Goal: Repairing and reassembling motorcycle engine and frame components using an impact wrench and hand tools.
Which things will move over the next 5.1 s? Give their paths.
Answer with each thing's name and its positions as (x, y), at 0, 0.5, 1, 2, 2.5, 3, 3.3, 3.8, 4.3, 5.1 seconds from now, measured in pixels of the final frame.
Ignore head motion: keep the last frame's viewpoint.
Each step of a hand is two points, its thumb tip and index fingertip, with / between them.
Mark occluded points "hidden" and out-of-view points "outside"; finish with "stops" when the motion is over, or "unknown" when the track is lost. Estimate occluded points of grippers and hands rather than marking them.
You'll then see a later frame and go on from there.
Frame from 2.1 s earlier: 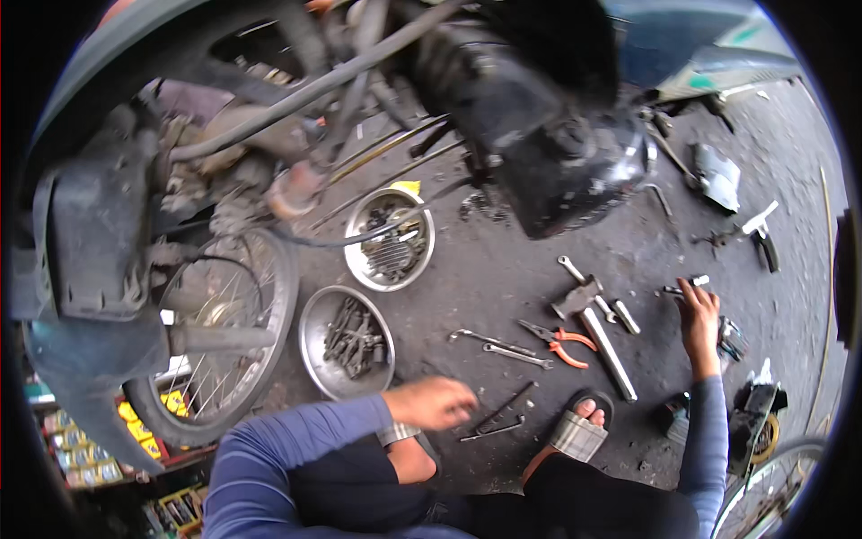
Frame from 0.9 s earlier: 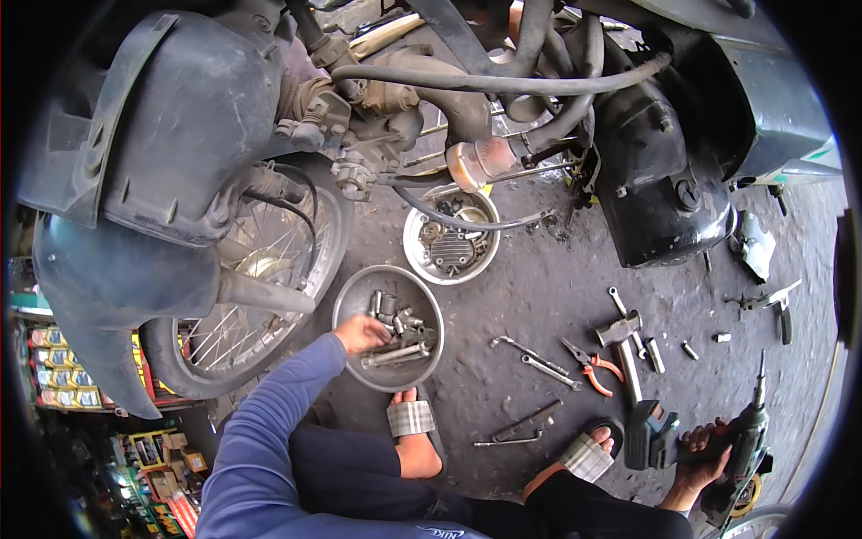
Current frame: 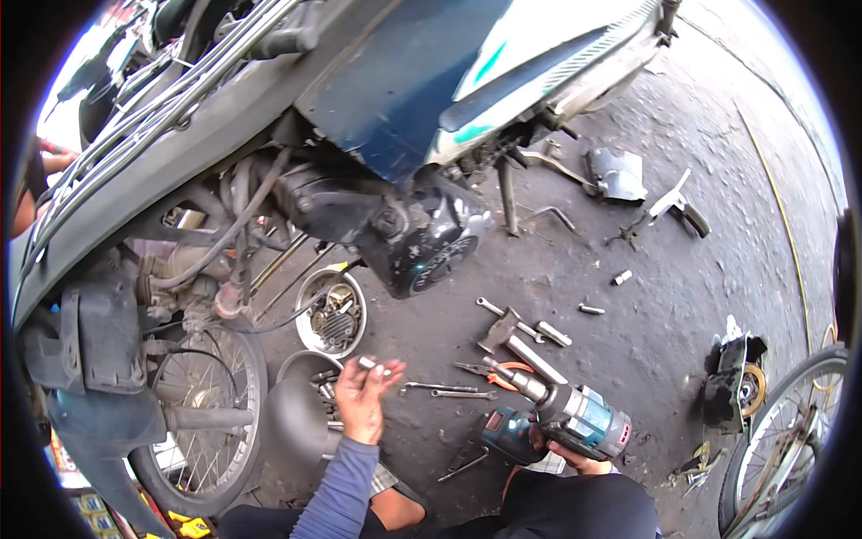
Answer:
teal cordless impact wrench: (572, 418) (618, 361) (619, 237) (588, 261) (613, 321) (588, 407) (583, 407) (587, 408) stops
slim deep steel socket: (373, 367) (533, 237) (491, 148) (495, 176) (545, 221) (574, 342) (566, 342) (576, 340) (576, 341) (556, 266)
deep steel socket: (591, 309) (591, 309) (591, 309) (591, 309) (591, 309) (591, 309) (601, 293) (677, 387) (762, 251) (762, 251)
left hand: (384, 367)/(384, 361) (534, 251)/(552, 238) (510, 159)/(535, 148) (520, 190)/(530, 177) (564, 239)/(573, 234) (579, 353)/(581, 363) (578, 352)/(583, 360) (589, 354)/(590, 360) (586, 361)/(588, 359) (585, 374)/(590, 372)
right hand: (550, 448)/(547, 415) (568, 379)/(572, 348) (570, 303)/(568, 275) (554, 302)/(559, 266) (576, 356)/(587, 323) (612, 362)/(614, 345) (608, 311)/(613, 299) (657, 347)/(650, 343) (614, 316)/(619, 322) (575, 272)/(565, 258)

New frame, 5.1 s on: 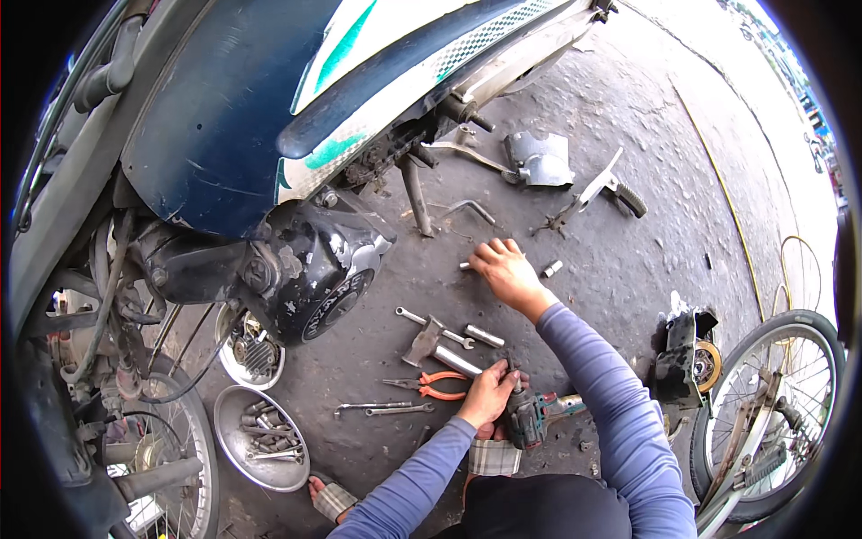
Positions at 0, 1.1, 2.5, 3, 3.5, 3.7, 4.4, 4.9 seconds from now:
slim deep steel socket: (469, 265) (511, 289) (504, 213) (494, 218) (489, 206) (496, 186) (494, 234) (481, 246)
left hand: (516, 373)/(522, 369) (421, 278)/(424, 277) (433, 310)/(436, 308) (425, 296)/(428, 297) (419, 299)/(422, 300) (406, 302)/(409, 302) (410, 290)/(413, 291) (449, 274)/(446, 266)
right hand: (491, 270)/(477, 257) (487, 197)/(494, 205) (493, 190)/(501, 193) (487, 197)/(491, 203) (487, 202)/(487, 199) (501, 173)/(496, 185) (492, 199)/(498, 202) (490, 250)/(490, 241)

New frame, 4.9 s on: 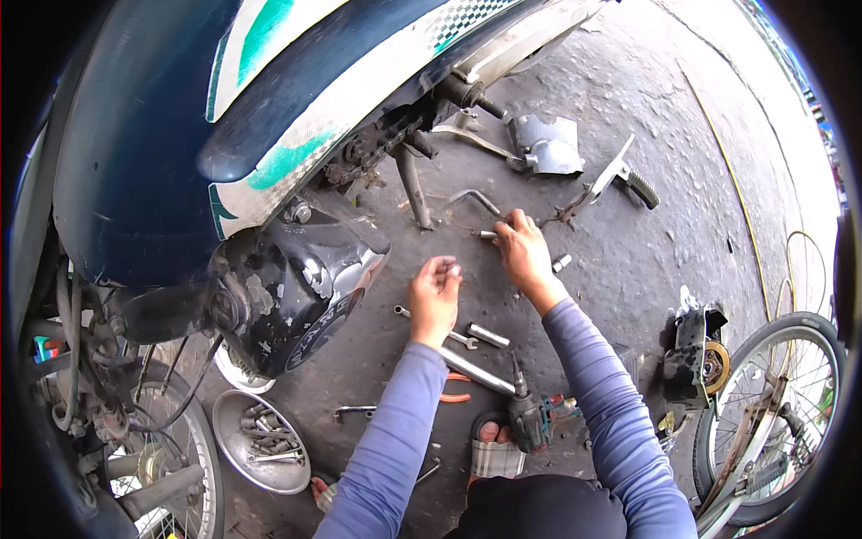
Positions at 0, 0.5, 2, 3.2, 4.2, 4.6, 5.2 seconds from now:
teal cordless impact wrench: (531, 420) (531, 420) (578, 383) (523, 320) (547, 377) (612, 352) (612, 352)
slim deep steel socket: (490, 236) (516, 259) (437, 327) (385, 172) (508, 302) (503, 299) hidden
left hand: (456, 267)/(453, 258) (474, 242)/(473, 239) (465, 351)/(470, 331) (380, 204)/(417, 158) (515, 312)/(521, 312) (501, 318)/(503, 311) (422, 359)/(424, 342)
right hand: (500, 240)/(500, 230) (522, 270)/(523, 254) (553, 403)/(548, 375) (497, 308)/(495, 271) (500, 282)/(501, 280) (458, 229)/(463, 213) (379, 168)/(366, 136)

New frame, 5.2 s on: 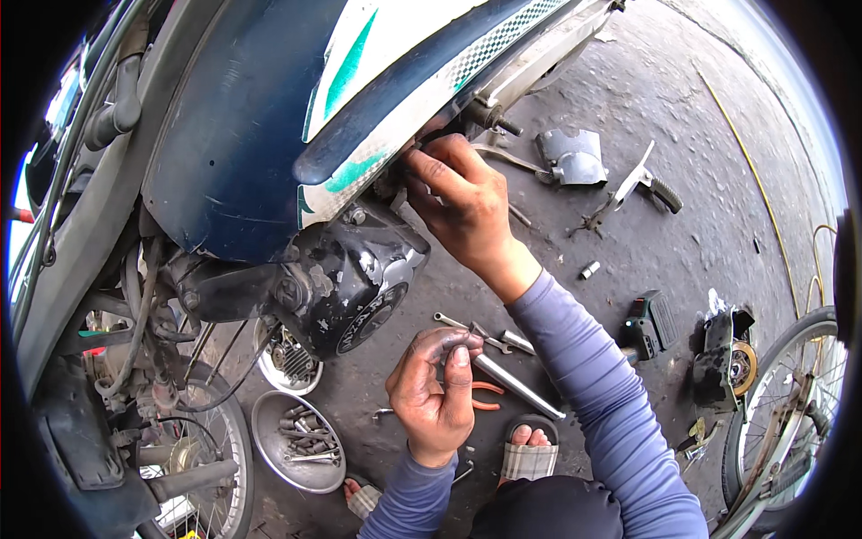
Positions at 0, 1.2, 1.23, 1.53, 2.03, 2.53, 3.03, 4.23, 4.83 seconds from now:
small toothed sprocket: hidden (388, 176) (388, 177) (387, 175) (385, 178) (382, 178) (385, 177) (394, 178) (431, 168)
greasy drive chain: hidden hidden hidden hidden (403, 156) (402, 154) (404, 155) (423, 164) (451, 139)
left hand: (459, 349)/(461, 334) (467, 250)/(449, 211) (467, 251)/(452, 211) (465, 247)/(458, 220) (464, 238)/(457, 219) (460, 250)/(458, 215) (460, 252)/(460, 214) (482, 330)/(485, 322) (441, 191)/(443, 183)
right hand: (420, 182)/(408, 155) (409, 186)/(419, 143) (409, 185)/(419, 143) (418, 176)/(420, 142) (413, 170)/(417, 144) (412, 171)/(417, 144) (416, 173)/(420, 144) (448, 188)/(450, 147) (472, 182)/(467, 145)

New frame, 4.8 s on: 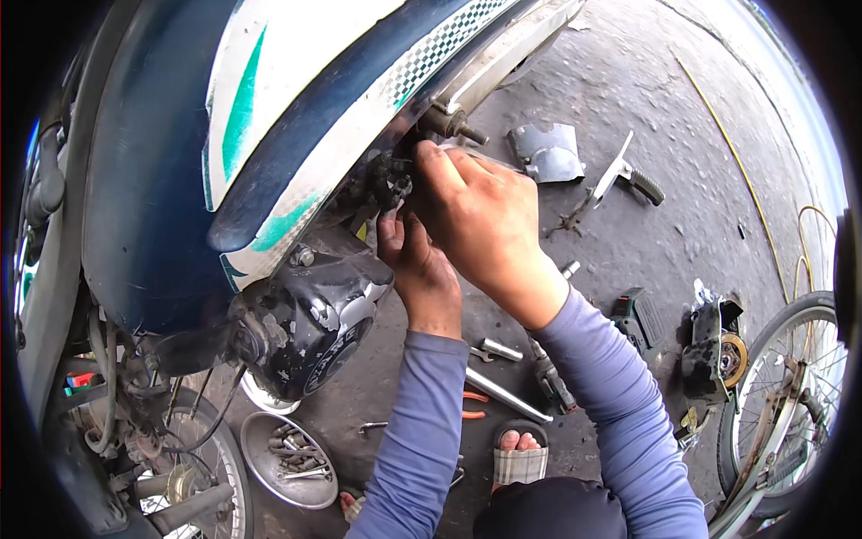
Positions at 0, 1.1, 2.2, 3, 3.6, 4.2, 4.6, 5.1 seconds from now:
teal cordless impact wrench: (559, 384) (559, 384) (559, 384) (559, 384) (568, 405) (540, 400) (547, 336) (557, 325)
slim deep steel socket: hidden (514, 311) (514, 311) (514, 311) (502, 318) (375, 399) stops
small toothed sprocket: (391, 182) (500, 216) stops
left hand: (404, 203)/(406, 194) (481, 284)/(484, 275) (275, 360)/(279, 355) (420, 390)/(430, 387) (500, 309)/(517, 313) (388, 393)/(380, 384) (577, 362)/(582, 341) (641, 288)/(644, 263)
right hand: (435, 195)/(427, 155) (538, 280)/(537, 262) (518, 314)/(524, 310) (553, 333)/(562, 321) (590, 391)/(581, 368) (545, 392)/(548, 362) (586, 344)/(587, 310) (736, 245)/(742, 229)

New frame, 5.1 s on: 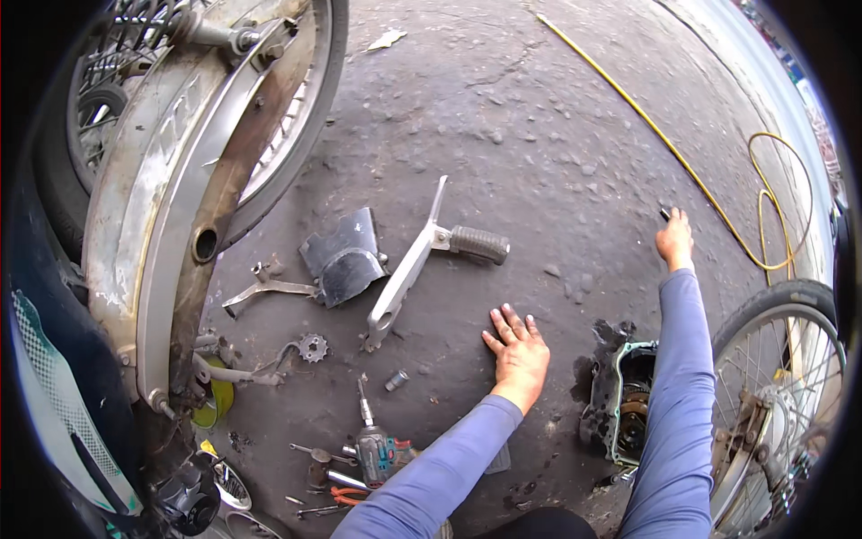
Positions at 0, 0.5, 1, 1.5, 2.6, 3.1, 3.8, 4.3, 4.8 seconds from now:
teal cordless impact wrench: (384, 455) (384, 455) (384, 455) (395, 450) (403, 451) hidden hidden hidden hidden
deep steel socket: (665, 214) (663, 210) (398, 471) (332, 495) (296, 498) hidden hidden hidden hidden
left hand: (527, 348)/(528, 316) (554, 332)/(550, 308) (388, 459)/(400, 440) (338, 494)/(344, 489) (305, 522)/(302, 511) outside outside outside outside
right hand: (670, 233)/(677, 208) (657, 215)/(662, 207) (411, 466)/(400, 451) (420, 474)/(416, 442) (413, 443)/(405, 424) outside/(224, 526) (222, 450)/(223, 443) (227, 488)/(231, 476) outside

